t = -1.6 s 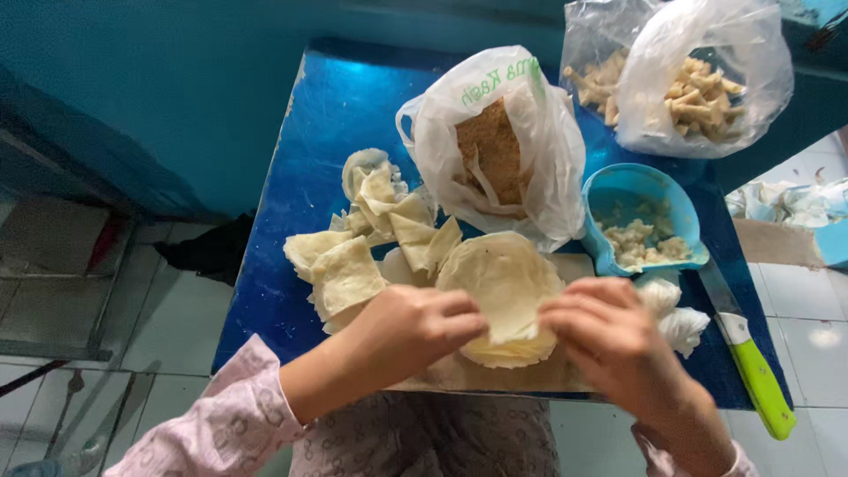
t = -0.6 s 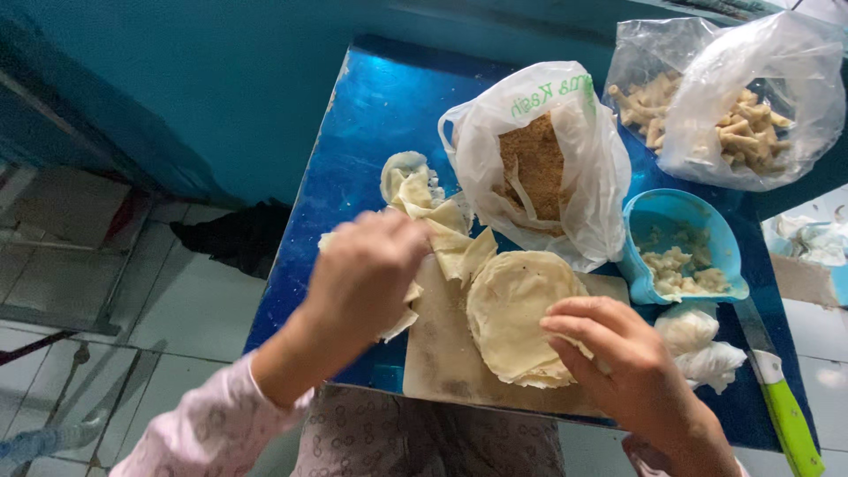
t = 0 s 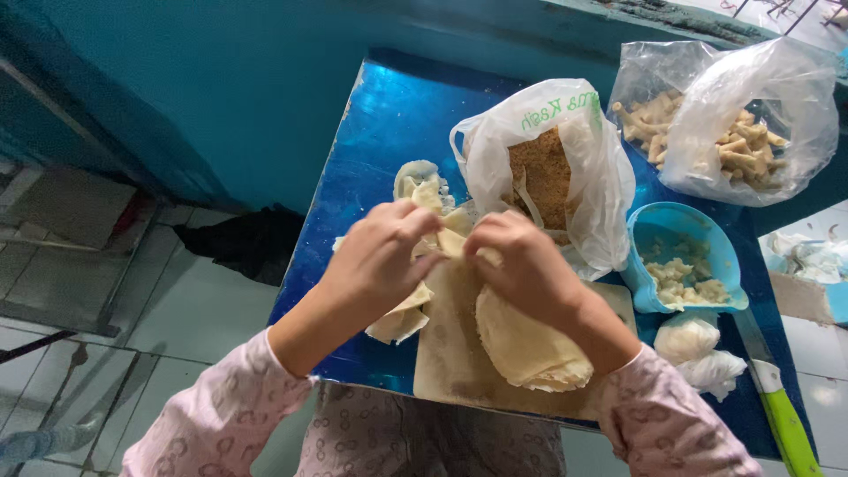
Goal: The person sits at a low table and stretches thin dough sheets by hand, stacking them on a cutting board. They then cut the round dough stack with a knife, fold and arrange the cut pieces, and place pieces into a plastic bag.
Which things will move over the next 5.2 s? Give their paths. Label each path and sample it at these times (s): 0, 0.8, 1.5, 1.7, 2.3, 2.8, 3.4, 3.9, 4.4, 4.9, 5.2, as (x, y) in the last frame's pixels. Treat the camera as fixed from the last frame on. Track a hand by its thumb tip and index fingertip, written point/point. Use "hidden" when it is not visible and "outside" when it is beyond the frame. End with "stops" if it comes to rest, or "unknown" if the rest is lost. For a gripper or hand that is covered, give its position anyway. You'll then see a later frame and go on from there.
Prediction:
thin round dough sheet: (452, 242) (474, 233) (546, 211) (561, 242) (535, 333) (532, 321) (533, 316) stops
thin round dough sheet: (420, 183) (420, 183) (420, 183) (420, 183) (420, 183) (420, 183) (420, 183) (420, 183) (432, 177) (508, 217) (540, 233)
left hand: (444, 258)/(437, 227) (441, 219)/(450, 211) (518, 193)/(517, 180) (532, 281)/(545, 274) (497, 391)/(517, 382) (570, 422)/(582, 351) (569, 424)/(580, 353) (570, 401)/(587, 343) (428, 161)/(421, 157) (515, 195)/(516, 186) (494, 240)/(485, 221)
right hand: (466, 258)/(469, 251) (519, 211)/(503, 200) (608, 195)/(612, 178) (618, 277)/(619, 262) (576, 390)/(573, 375) (586, 272)/(593, 256) (552, 274)/(546, 267) (557, 270)/(558, 247) (563, 288)/(561, 274) (493, 216)/(502, 163) (572, 214)/(561, 202)

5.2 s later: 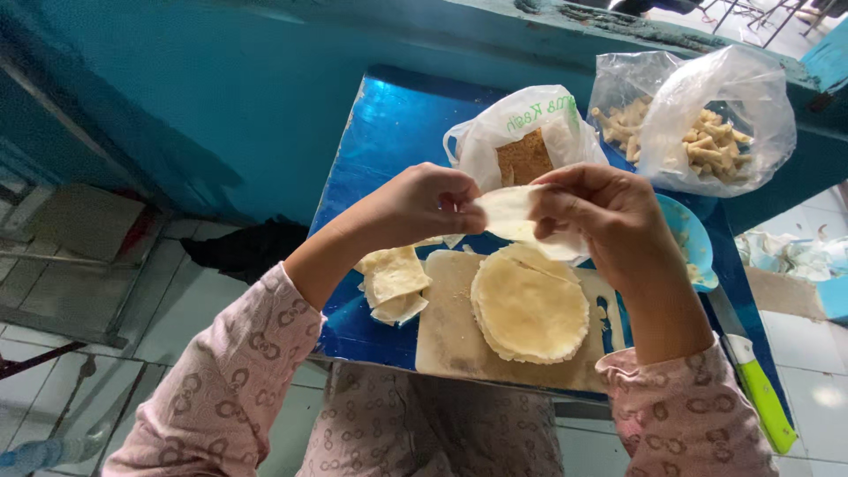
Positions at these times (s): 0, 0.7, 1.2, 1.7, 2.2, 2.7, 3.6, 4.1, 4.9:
knife with green handle: (742, 352) (742, 352) (742, 352) (742, 352) (742, 352) (742, 352) (742, 352) (731, 350) (667, 408)
thin round dough sheet: (523, 219) (535, 280) (549, 315) (527, 313) (525, 307) (525, 307) (525, 307) hidden hidden
pile of folded dough pieces: (394, 281) (394, 281) (394, 281) (394, 281) (394, 281) (386, 254) (402, 214) stops
left hand: (483, 227)/(475, 211) (511, 295)/(515, 291) (519, 276)/(524, 255) (499, 274)/(501, 248) (492, 362)/(495, 345) (412, 312)/(399, 279) (402, 246)/(414, 221) (496, 293)/(467, 273) (503, 273)/(485, 247)
right hand: (551, 201)/(541, 192) (583, 306)/(581, 294) (594, 269)/(587, 264) (563, 273)/(563, 271) (589, 258)/(591, 254) (419, 222)/(429, 211) (736, 442)/(732, 424) (727, 375)/(747, 345) (661, 447)/(658, 388)

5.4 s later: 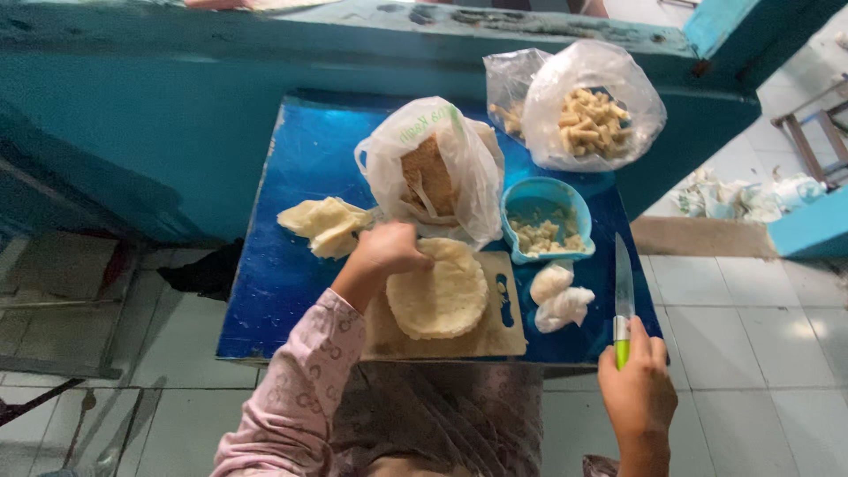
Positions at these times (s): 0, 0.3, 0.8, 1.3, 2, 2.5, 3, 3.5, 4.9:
knife with green handle: (621, 326) (616, 304) (610, 304) (610, 304) (610, 304) (614, 307) (609, 360) (435, 348) (425, 332)
stack of dough sheets: (439, 289) (441, 286) (439, 292) (434, 284) (430, 293) (422, 310) stops
left hand: (426, 265)/(407, 247) (431, 260)/(425, 239) (431, 264)/(428, 247) (433, 255)/(423, 245) (406, 271)/(393, 270) (373, 292)/(362, 282) (421, 317)/(420, 268) (356, 275)/(359, 234) (425, 315)/(421, 273)
right hand: (609, 353)/(638, 325) (600, 327)/(633, 301) (488, 355)/(487, 334) (450, 340)/(435, 309) (469, 333)/(453, 310) (594, 348)/(610, 317) (582, 401)/(625, 368) (432, 394)/(451, 342) (422, 374)/(440, 329)

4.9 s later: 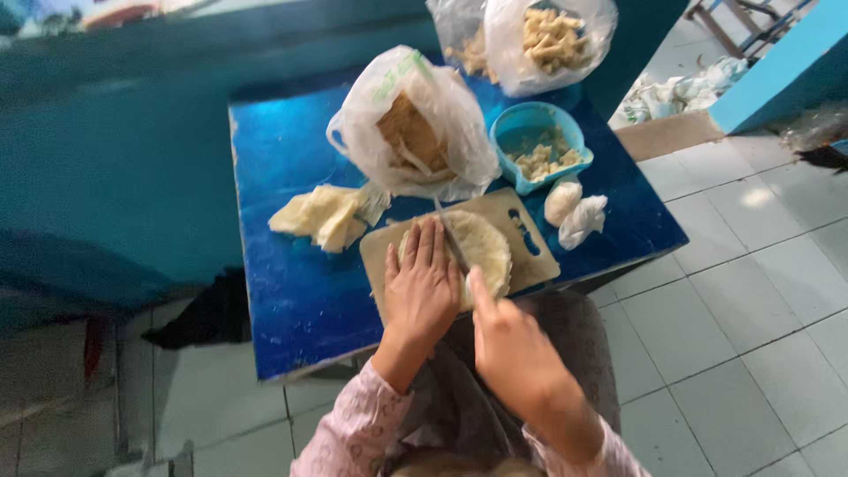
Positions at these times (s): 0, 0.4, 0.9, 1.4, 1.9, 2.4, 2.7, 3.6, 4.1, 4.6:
knife with green handle: (466, 269) (471, 289) (480, 293) (473, 282) (489, 312) (476, 283) (469, 272) (479, 292) (517, 344) (618, 335)
left hand: (452, 263)/(435, 223) (455, 284)/(439, 243) (462, 283)/(447, 243) (460, 282)/(443, 242) (463, 283)/(445, 241) (440, 255)/(435, 225) (447, 244)/(431, 207) (457, 266)/(433, 222) (458, 272)/(436, 231) (423, 239)/(394, 210)
right hand: (474, 313)/(476, 267) (483, 352)/(481, 290) (491, 340)/(487, 285) (483, 335)/(483, 288) (493, 350)/(492, 295) (492, 336)/(487, 283) (481, 315)/(477, 264) (494, 350)/(488, 292) (533, 388)/(520, 332) (642, 345)/(648, 309)

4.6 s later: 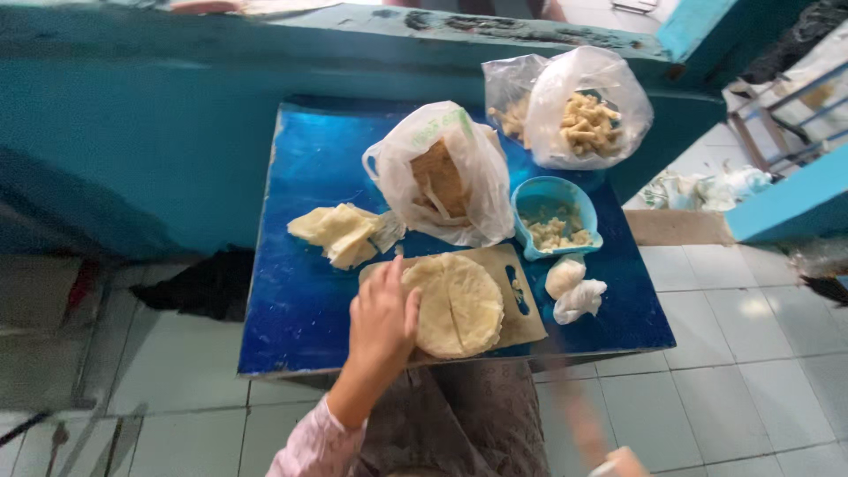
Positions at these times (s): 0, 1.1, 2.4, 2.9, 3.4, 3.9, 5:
knife with green handle: (586, 431) (611, 281) (608, 283) (607, 287) (608, 284) (649, 303) (518, 360)
cut half of dough stack: hidden hidden hidden (428, 327) (428, 321) (442, 304) (439, 285)
left hand: (423, 292)/(403, 258) (428, 273)/(425, 246) (420, 291)/(420, 271) (404, 335)/(430, 298) (413, 297)/(415, 284) (409, 284)/(407, 270) (404, 275)/(406, 254)
right hand: (606, 447)/(620, 412) (602, 307)/(620, 276) (597, 313)/(617, 279) (596, 316)/(616, 283) (598, 315)/(616, 281) (651, 327)/(656, 296) (523, 397)/(531, 339)

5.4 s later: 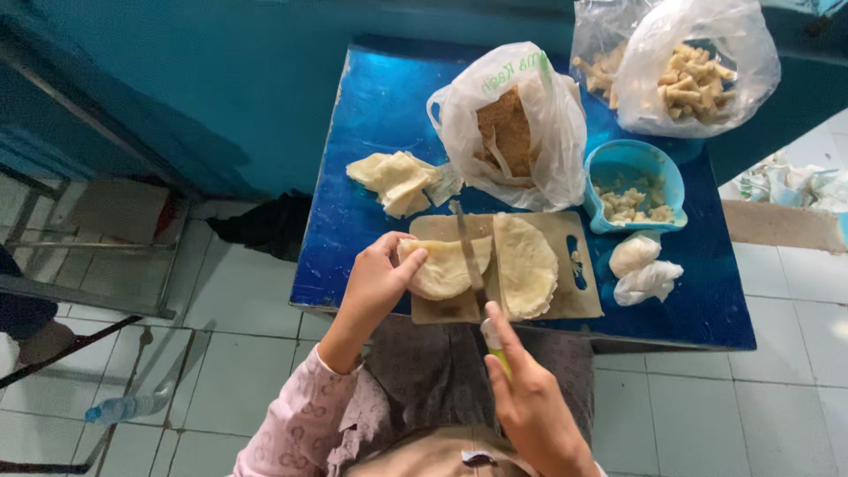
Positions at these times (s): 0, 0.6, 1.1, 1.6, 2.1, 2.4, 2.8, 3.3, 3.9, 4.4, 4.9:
knife with green handle: (485, 315) (454, 304) (452, 308) (445, 289) (450, 302) (478, 366) (548, 357) (616, 361) (618, 354) (630, 374) (637, 382)
cut half of dough stack: (445, 266) (445, 269) (445, 269) (445, 269) (445, 269) (440, 272) (447, 266) (462, 272) (415, 172) stops
left hand: (419, 256)/(413, 245) (384, 247)/(379, 230) (439, 291)/(426, 247) (439, 294)/(428, 251) (430, 291)/(421, 244) (416, 271)/(402, 240) (417, 274)/(408, 256) (462, 277)/(448, 243) (406, 160)/(397, 132) (503, 247)/(518, 224) (509, 246)/(505, 237)
right hand: (490, 363)/(497, 306) (461, 359)/(463, 297) (455, 365)/(462, 303) (447, 356)/(455, 295) (455, 362)/(459, 311) (497, 413)/(488, 364) (555, 397)/(558, 348) (613, 401)/(632, 354) (613, 395)/(637, 350) (627, 421)/(653, 378) (630, 428)/(660, 387)

